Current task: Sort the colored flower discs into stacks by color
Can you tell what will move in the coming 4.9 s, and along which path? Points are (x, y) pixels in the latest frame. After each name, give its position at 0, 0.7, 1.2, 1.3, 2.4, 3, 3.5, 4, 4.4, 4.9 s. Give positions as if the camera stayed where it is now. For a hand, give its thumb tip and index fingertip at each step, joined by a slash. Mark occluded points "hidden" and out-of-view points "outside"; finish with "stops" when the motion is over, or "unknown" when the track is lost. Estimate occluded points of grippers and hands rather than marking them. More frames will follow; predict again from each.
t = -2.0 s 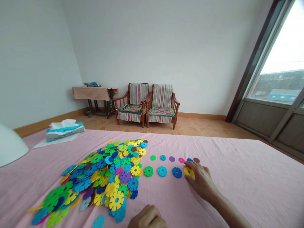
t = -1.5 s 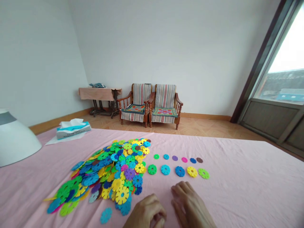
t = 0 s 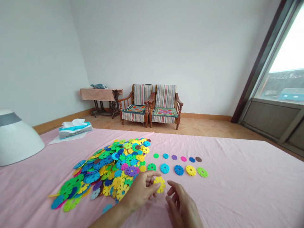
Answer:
large yellow flower disc: (159, 184) (192, 168) (191, 169) (191, 169) (190, 170) (191, 170) (191, 170) (191, 170) hidden hidden
large yellow flower disc: (123, 193) (123, 193) (123, 193) (123, 193) (123, 193) (122, 192) (145, 188) (160, 200) (192, 166) (191, 168)
left hand: (161, 183)/(161, 178) (147, 180)/(150, 177) (142, 178)/(145, 177) (142, 178)/(145, 177) (121, 161)/(121, 161) (116, 201)/(127, 191) (148, 187)/(147, 190) (161, 199)/(162, 198) (153, 188)/(154, 190) (152, 189)/(153, 190)
right hand: (169, 196)/(167, 185) (196, 166)/(196, 168) (197, 167)/(197, 171) (197, 167)/(197, 172) (189, 171)/(191, 161) (183, 184)/(179, 178) (171, 193)/(167, 185) (164, 194)/(166, 200) (195, 162)/(195, 168) (196, 165)/(196, 171)

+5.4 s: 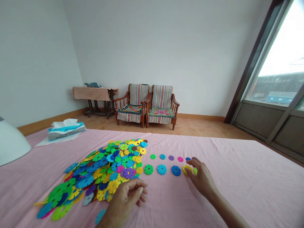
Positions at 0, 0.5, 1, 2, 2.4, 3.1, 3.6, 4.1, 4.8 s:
large light blue flower disc: hidden hidden hidden (121, 200) (118, 199) (147, 207) (165, 173) (162, 169) (161, 169)
left hand: (147, 187)/(147, 188) (138, 180)/(140, 181) (136, 176)/(137, 176) (111, 215)/(128, 193) (110, 206)/(121, 199) (153, 205)/(145, 204) (136, 176)/(135, 179) (128, 169)/(127, 172) (123, 169)/(124, 168)
right hand: (188, 167)/(187, 164) (186, 170)/(187, 161) (186, 170)/(187, 161) (170, 194)/(166, 192) (170, 194)/(166, 193) (146, 221)/(148, 194) (164, 179)/(163, 171) (161, 172)/(162, 166) (164, 195)/(162, 196)

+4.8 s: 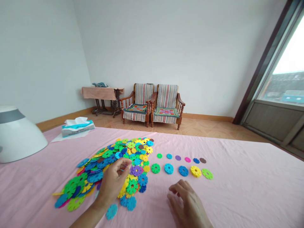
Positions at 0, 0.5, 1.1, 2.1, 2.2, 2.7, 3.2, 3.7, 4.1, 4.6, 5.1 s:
large purple flower disc: (137, 171) (138, 171) (144, 173) (162, 206) (165, 200) (171, 190) (158, 185) stops
left hand: (131, 166)/(132, 165) (135, 177)/(142, 168) (141, 172)/(144, 174) (162, 196)/(161, 200) (159, 195)/(162, 196) (142, 184)/(151, 180) (141, 180)/(148, 175) (140, 177)/(146, 170) (118, 158)/(121, 157) (117, 162)/(113, 168) (150, 184)/(147, 187)
right hand: (172, 194)/(170, 194) (173, 196)/(171, 199) (174, 198)/(168, 192) (162, 218)/(161, 197) (165, 212)/(163, 192) (172, 200)/(169, 184) (160, 192)/(158, 180) (169, 205)/(164, 196) (169, 202)/(166, 199) (169, 203)/(166, 201) (169, 204)/(165, 189)

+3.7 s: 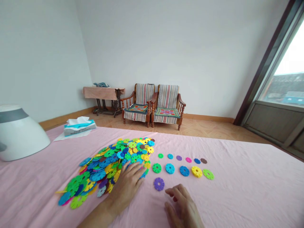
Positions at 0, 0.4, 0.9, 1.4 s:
left hand: (142, 177)/(147, 170) (120, 157)/(123, 156) (119, 161)/(115, 167) (152, 183)/(148, 186)
right hand: (170, 204)/(165, 195) (170, 202)/(167, 199) (171, 202)/(167, 200) (170, 204)/(166, 189)

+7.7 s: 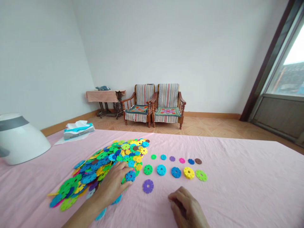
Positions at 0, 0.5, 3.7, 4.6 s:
large blue flower disc: (131, 176) (131, 172) (176, 172) (176, 172)
left hand: (130, 182)/(135, 173) (132, 174)/(133, 170) (159, 214)/(159, 219) (131, 174)/(132, 176)
right hand: (173, 202)/(169, 204) (173, 202)/(169, 204) (173, 193)/(169, 191) (174, 198)/(168, 198)

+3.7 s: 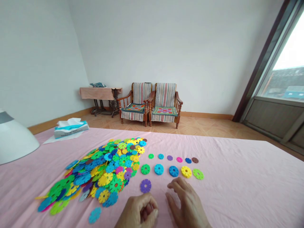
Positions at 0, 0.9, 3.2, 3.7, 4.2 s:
small purple flower disc: (128, 175) (129, 171) (170, 157) stops
left hand: (157, 214)/(157, 219) (128, 174)/(129, 176) unknown
right hand: (171, 193)/(167, 190) (172, 198)/(166, 198) (171, 159)/(170, 156) (171, 158)/(170, 156) (166, 193)/(165, 201)

